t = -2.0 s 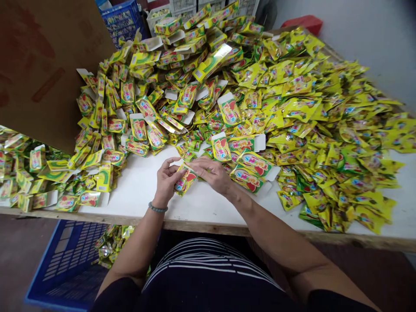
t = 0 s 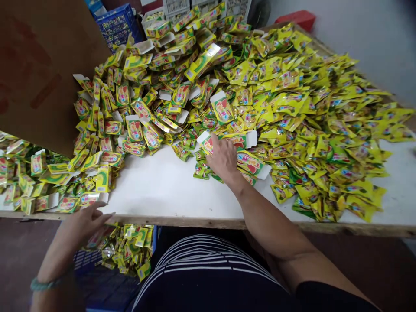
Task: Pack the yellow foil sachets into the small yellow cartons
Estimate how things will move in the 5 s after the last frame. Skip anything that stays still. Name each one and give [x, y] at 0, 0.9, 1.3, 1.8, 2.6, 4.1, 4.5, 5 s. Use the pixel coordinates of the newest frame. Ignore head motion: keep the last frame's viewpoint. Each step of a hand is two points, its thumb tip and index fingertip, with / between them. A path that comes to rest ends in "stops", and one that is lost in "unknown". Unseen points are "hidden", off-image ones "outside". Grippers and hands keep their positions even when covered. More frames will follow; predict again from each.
small yellow carton: [207, 145] [166, 160] [148, 167] [157, 172] [168, 177] [172, 177] [166, 171] [176, 167]
yellow foil sachet: hidden hidden hidden [179, 150] [179, 163] hidden hidden hidden
right hand: [206, 152]/[212, 135] [183, 170]/[181, 165] [176, 168]/[178, 161] [178, 155]/[182, 151] [178, 158]/[184, 161] [173, 162]/[176, 170] [169, 164]/[171, 157] [177, 158]/[181, 158]

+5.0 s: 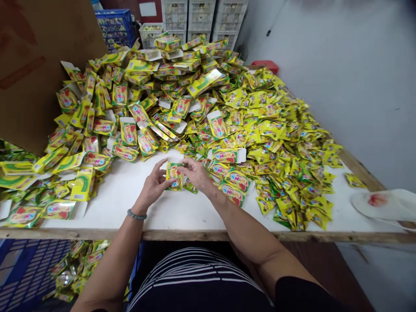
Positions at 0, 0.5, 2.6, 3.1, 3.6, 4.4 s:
small yellow carton: [175, 175] [166, 179] hidden hidden hidden hidden
small yellow carton: [226, 156] [226, 156] [226, 156] [213, 156] stops
small yellow carton: [232, 194] [232, 194] [211, 186] [188, 165] stops
small green sachet: hidden hidden [188, 184] [172, 191] [164, 183] [191, 186]
left hand: [177, 183]/[169, 160] [167, 170]/[160, 161] unknown
right hand: [177, 167]/[179, 166] [174, 171]/[174, 168] [204, 193]/[215, 169] [187, 170]/[182, 159] unknown

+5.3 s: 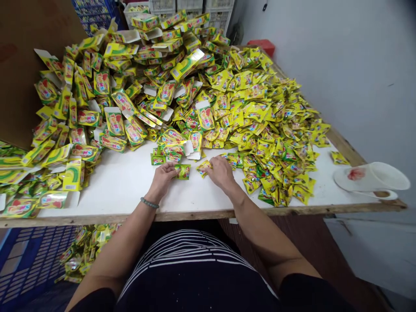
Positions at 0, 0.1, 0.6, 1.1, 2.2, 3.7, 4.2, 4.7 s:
small yellow carton: [173, 150] [173, 150] [173, 150] [175, 151] [179, 168] stops
small green sachet: [183, 172] [181, 171] [182, 171] [192, 169] hidden hidden hidden hidden
yellow foil sachet: [204, 168] [201, 169] [186, 165] [196, 163] [191, 152] hidden hidden hidden
left hand: [183, 170]/[178, 165] [182, 169]/[176, 166] [181, 167]/[173, 162] [177, 160]/[169, 152] [183, 161]/[180, 159] [177, 157]/[173, 151] stops
right hand: [204, 166]/[210, 166] [199, 166]/[206, 168] [183, 164]/[193, 168] [187, 165]/[189, 162] [186, 159]/[187, 154] [179, 156]/[179, 158] [179, 157]/[176, 159] [182, 157]/[177, 155]

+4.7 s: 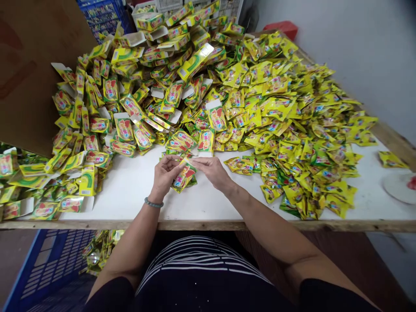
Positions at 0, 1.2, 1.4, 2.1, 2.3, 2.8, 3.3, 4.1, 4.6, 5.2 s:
small yellow carton: [206, 141] [207, 141] [200, 141] [196, 169] [188, 171] [177, 176] [162, 181] [170, 184] [176, 180] [176, 180]
yellow foil sachet: hidden hidden [206, 160] [206, 159] [206, 158] [190, 159] [173, 164] hidden hidden hidden
small green sachet: hidden [186, 182] [186, 182] [186, 182] [186, 182] [186, 182] [186, 182] [182, 169] [181, 164] hidden
left hand: [186, 166]/[179, 159] [116, 207]/[117, 199] [171, 178]/[162, 155] [199, 176]/[186, 170] [192, 174]/[183, 171] [178, 174]/[174, 167] [169, 172]/[165, 168] [174, 176]/[174, 170] [181, 174]/[180, 167] [182, 171]/[177, 163]
right hand: [190, 163]/[185, 161] [212, 151]/[215, 141] [215, 150]/[208, 145] [202, 158]/[205, 155] [203, 159]/[209, 160] [190, 159]/[202, 160] [181, 166]/[187, 167] [182, 168]/[195, 169] [183, 165]/[186, 169] [182, 169]/[179, 155]

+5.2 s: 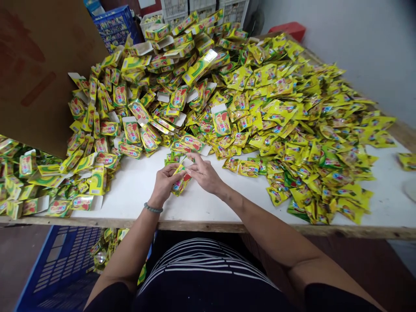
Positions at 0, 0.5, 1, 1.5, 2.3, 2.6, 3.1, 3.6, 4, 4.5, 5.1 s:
small yellow carton: [181, 180] [181, 179] [182, 181] [182, 182] [117, 219] hidden hidden hidden hidden hidden hidden
small yellow carton: [183, 146] [183, 146] [183, 146] [183, 146] [183, 146] [183, 146] [176, 178] [160, 183] [183, 166] [180, 179] [183, 182]
small yellow carton: [193, 142] [193, 142] [193, 142] [193, 142] [193, 142] [192, 145] [190, 155] stops
yellow foil sachet: hidden hidden hidden hidden hidden hidden hidden hidden hidden [220, 154] [200, 163]
small green sachet: hidden hidden hidden hidden [189, 160] [189, 160] [185, 165] [179, 172] [200, 179] stops
left hand: [187, 172]/[182, 164] [185, 171]/[181, 163] [184, 170]/[177, 164] [181, 170]/[176, 165] [132, 205]/[131, 196] [130, 195]/[126, 183] [177, 176]/[179, 165] [161, 183]/[156, 172] [187, 164]/[179, 159] [184, 175]/[181, 170] [187, 173]/[185, 172]
right hand: [187, 170]/[184, 156] [186, 168]/[186, 173] [185, 168]/[184, 167] [189, 170]/[183, 168] [190, 158]/[194, 143] [193, 153]/[195, 143] [188, 166]/[182, 161] [177, 179]/[174, 173] [210, 155]/[208, 160] [217, 157]/[226, 150] [198, 165]/[198, 162]

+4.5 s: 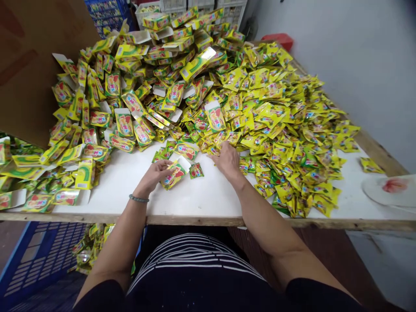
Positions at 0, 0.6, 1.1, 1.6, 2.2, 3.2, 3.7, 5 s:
small yellow carton: [174, 174] [177, 177] [180, 180] [172, 174] [178, 179] [177, 171] [178, 170] [180, 175]
yellow foil sachet: [213, 152] [194, 159] [190, 168] hidden hidden hidden hidden hidden
small green sachet: [196, 171] [196, 171] [196, 171] [197, 169] [193, 163] hidden hidden hidden
left hand: [179, 170]/[175, 166] [181, 168]/[179, 168] [187, 173]/[185, 169] [177, 166]/[171, 163] [183, 171]/[181, 166] [180, 161]/[177, 154] [178, 160]/[175, 153] [182, 164]/[173, 157]
right hand: [210, 154]/[219, 148] [192, 161]/[192, 158] [192, 173]/[189, 167] [195, 171]/[199, 167] [186, 165]/[187, 164] [193, 155]/[191, 142] [187, 159]/[186, 146] [183, 161]/[180, 159]

